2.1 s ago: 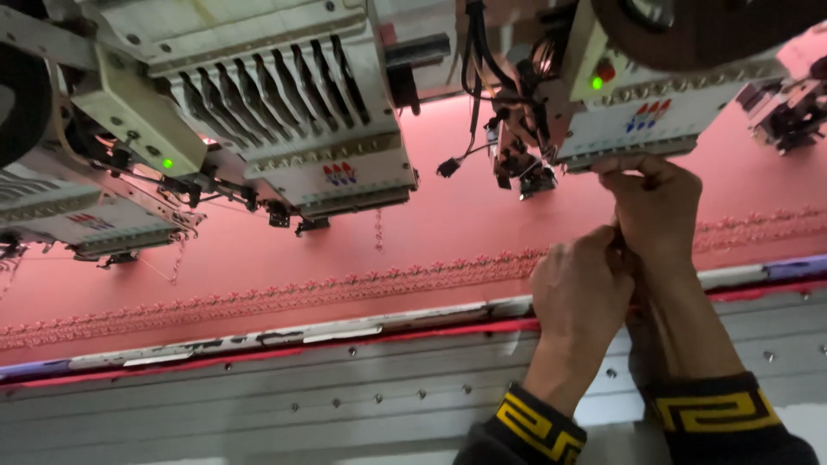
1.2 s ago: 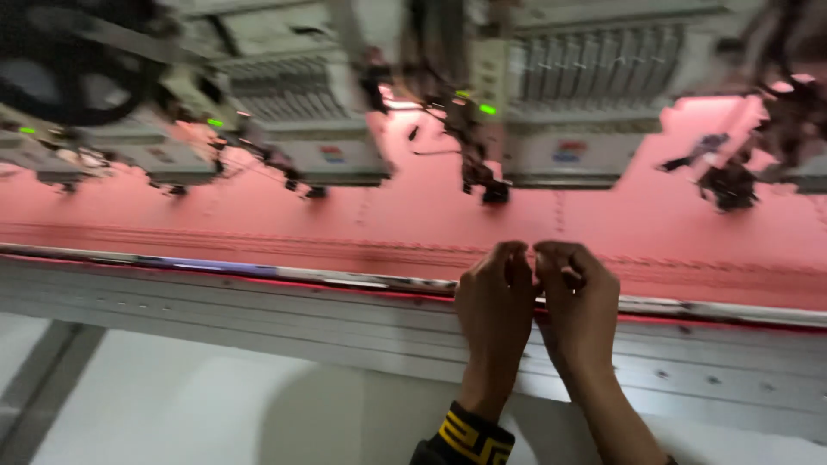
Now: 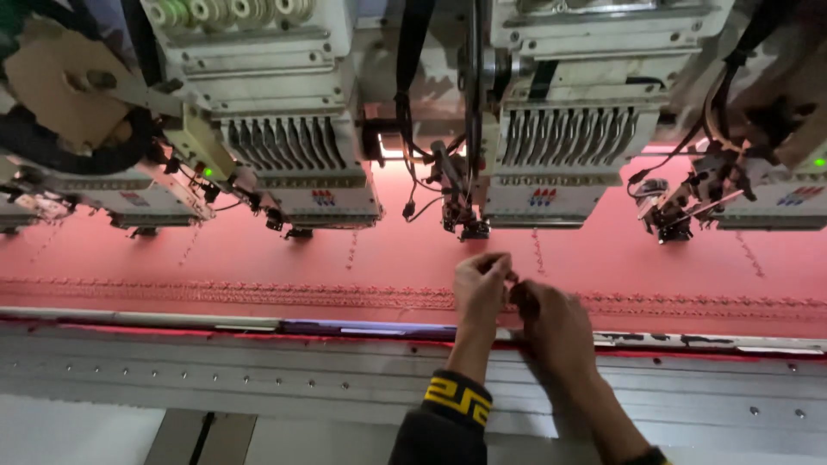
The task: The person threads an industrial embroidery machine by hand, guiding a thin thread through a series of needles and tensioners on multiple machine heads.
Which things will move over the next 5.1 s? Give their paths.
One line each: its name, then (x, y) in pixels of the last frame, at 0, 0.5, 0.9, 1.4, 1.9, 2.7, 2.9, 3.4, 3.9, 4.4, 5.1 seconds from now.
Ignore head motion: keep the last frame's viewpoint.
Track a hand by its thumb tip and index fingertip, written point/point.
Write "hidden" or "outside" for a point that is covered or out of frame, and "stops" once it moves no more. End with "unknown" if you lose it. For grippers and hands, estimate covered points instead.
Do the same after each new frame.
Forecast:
thin pink thread: (509, 274) (513, 276) (504, 255) (498, 253) hidden hidden hidden hidden hidden hidden hidden
thin pink thread: hidden hidden hidden hidden hidden (324, 232) (317, 233) (284, 273) (289, 274) (292, 252) (291, 251)
left hand: (503, 259)/(510, 257) (500, 283)/(512, 280) (497, 290)/(506, 283) (486, 297)/(496, 284) (440, 287)/(451, 283) (258, 280)/(266, 269) (251, 279)/(262, 267) (262, 267)/(275, 262) (276, 283)/(289, 278) (277, 281)/(295, 271) (272, 279)/(292, 266)
right hand: (521, 296)/(510, 298) (507, 243)/(500, 242) (508, 230)/(495, 227) (501, 233)/(500, 228) (454, 267)/(448, 253) (322, 228)/(327, 226) (318, 227)/(320, 231) (287, 268)/(290, 267) (305, 267)/(301, 265) (291, 231)/(290, 232) (300, 227)/(294, 226)

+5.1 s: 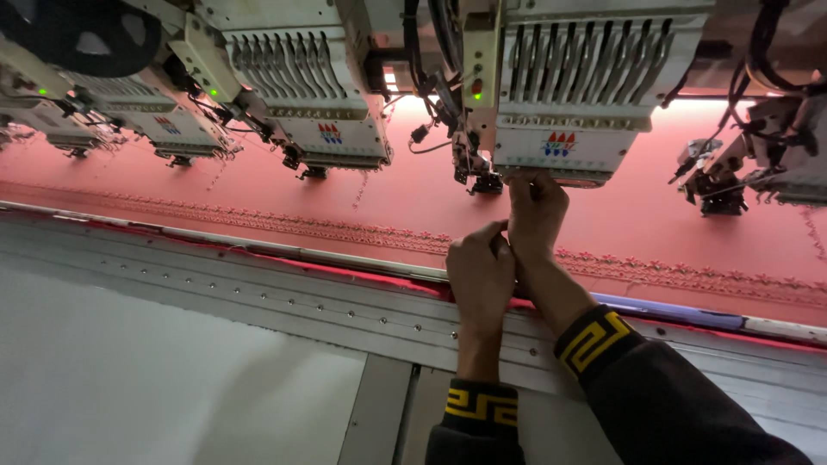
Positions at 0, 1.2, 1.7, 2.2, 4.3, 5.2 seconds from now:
left hand: (495, 236)/(513, 224) (513, 263)/(510, 259) (546, 319)/(546, 329) (590, 406)/(574, 374) unknown
right hand: (514, 180)/(506, 177) (575, 283)/(566, 234) (584, 362)/(600, 307) (669, 458)/(687, 393) unknown

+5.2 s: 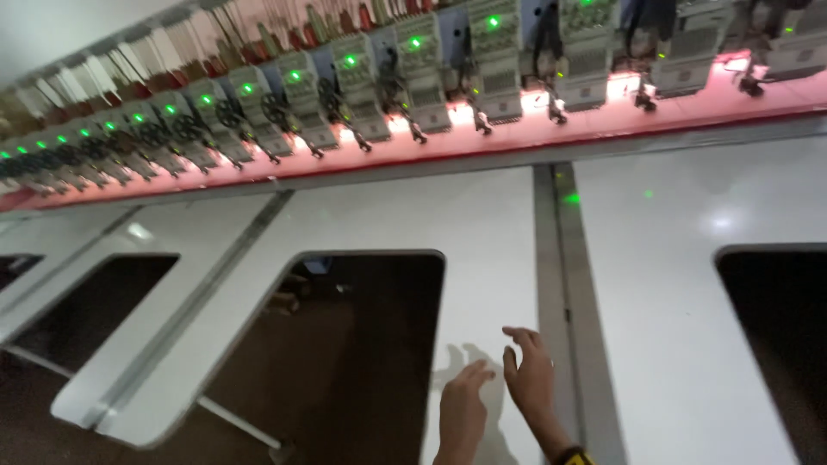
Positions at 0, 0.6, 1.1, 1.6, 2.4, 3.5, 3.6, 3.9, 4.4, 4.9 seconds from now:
left hand: (465, 399)/(494, 375) (373, 328)/(374, 302) (376, 244)/(373, 223) (416, 176)/(416, 156) (478, 141)/(481, 132) (479, 134)/(482, 133) (483, 128)/(486, 129) (493, 126)/(497, 125) (499, 140)/(502, 137) (493, 134)/(497, 133)
right hand: (510, 348)/(504, 331) (407, 298)/(409, 284) (404, 226)/(409, 212) (436, 168)/(442, 160) (496, 128)/(499, 135) (496, 126)/(496, 129) (492, 126)/(493, 127) (491, 132)/(490, 133) (495, 115)/(493, 118) (495, 116)/(493, 116)

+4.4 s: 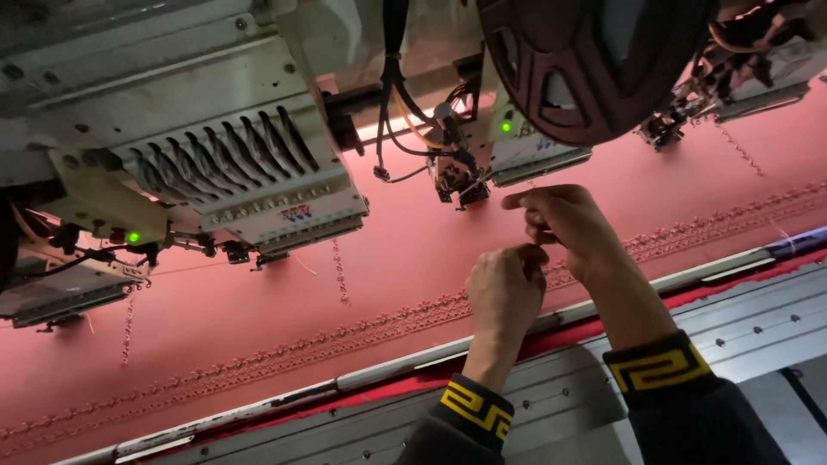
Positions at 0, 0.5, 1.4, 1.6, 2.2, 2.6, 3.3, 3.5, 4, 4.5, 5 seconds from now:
thin pink thread: (535, 232) (512, 222) hidden hidden hidden hidden hidden hidden hidden hidden hidden
thin pink thread: (304, 265) (304, 265) (304, 265) (326, 264) (392, 262) (414, 279) (396, 270) (397, 270) (377, 293) hidden hidden
left hand: (537, 272)/(544, 259) (520, 263)/(528, 251) (358, 308)/(376, 297) (338, 315)/(357, 304) (392, 261)/(397, 248) (411, 287)/(424, 278) (406, 303)/(422, 294) (406, 306)/(420, 299) (381, 306)/(401, 304) (237, 375)/(258, 350) (277, 345)/(290, 332)
right hand: (520, 196)/(518, 210) (510, 188)/(500, 186) (384, 273)/(380, 261) (376, 266)/(377, 250) (416, 271)/(414, 274) (428, 267)/(424, 258) (402, 232)/(390, 225) (404, 229)/(397, 224) (385, 261)/(387, 227) (299, 340)/(292, 330) (317, 285)/(318, 279)

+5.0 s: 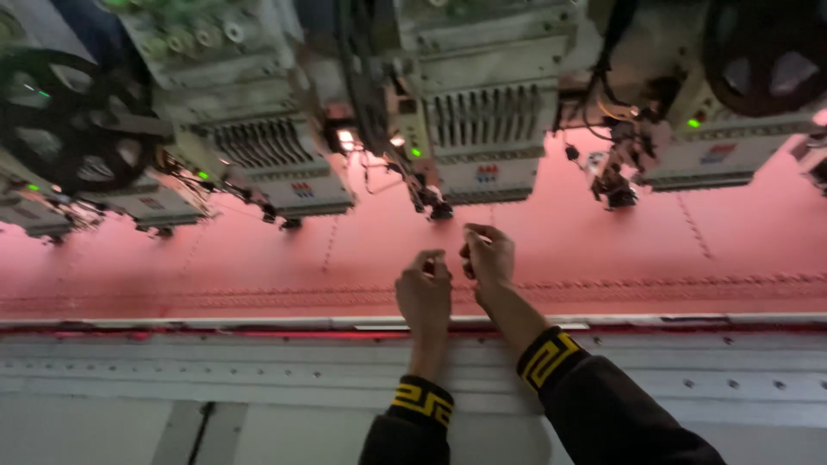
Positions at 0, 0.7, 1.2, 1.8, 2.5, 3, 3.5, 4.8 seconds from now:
thin pink thread: hidden (441, 210) (441, 216) (429, 241) (442, 259) (435, 242) (433, 238) (481, 223)
left hand: (437, 258)/(445, 255) (398, 246)/(406, 242) (407, 250)/(415, 246) (422, 241)/(431, 245) (447, 279)/(455, 281) (433, 271)/(450, 266) (430, 273)/(443, 268) (483, 276)/(499, 272)
right hand: (467, 230)/(465, 229) (453, 211)/(456, 211) (452, 210)/(450, 211) (444, 241)/(438, 244) (451, 228)/(446, 229) (444, 203)/(443, 209) (448, 203)/(444, 205) (489, 202)/(480, 175)

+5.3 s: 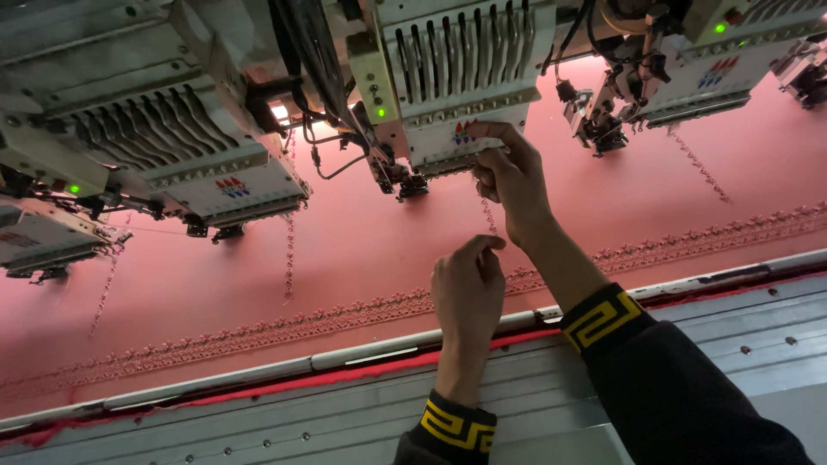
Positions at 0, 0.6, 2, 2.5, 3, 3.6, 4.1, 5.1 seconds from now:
thin pink thread: hidden hidden hidden (352, 209) (352, 281) (446, 292) hidden hidden
left hand: (483, 253)/(503, 246) (465, 258)/(473, 247) (349, 285)/(354, 322) (310, 287)/(330, 320) (328, 288)/(341, 314) (419, 319)/(404, 316) outside unknown
right hand: (484, 161)/(470, 132) (504, 199)/(490, 168) (357, 231)/(358, 220) (348, 207)/(355, 205) (362, 276)/(363, 276) (493, 289)/(491, 290) outside unknown

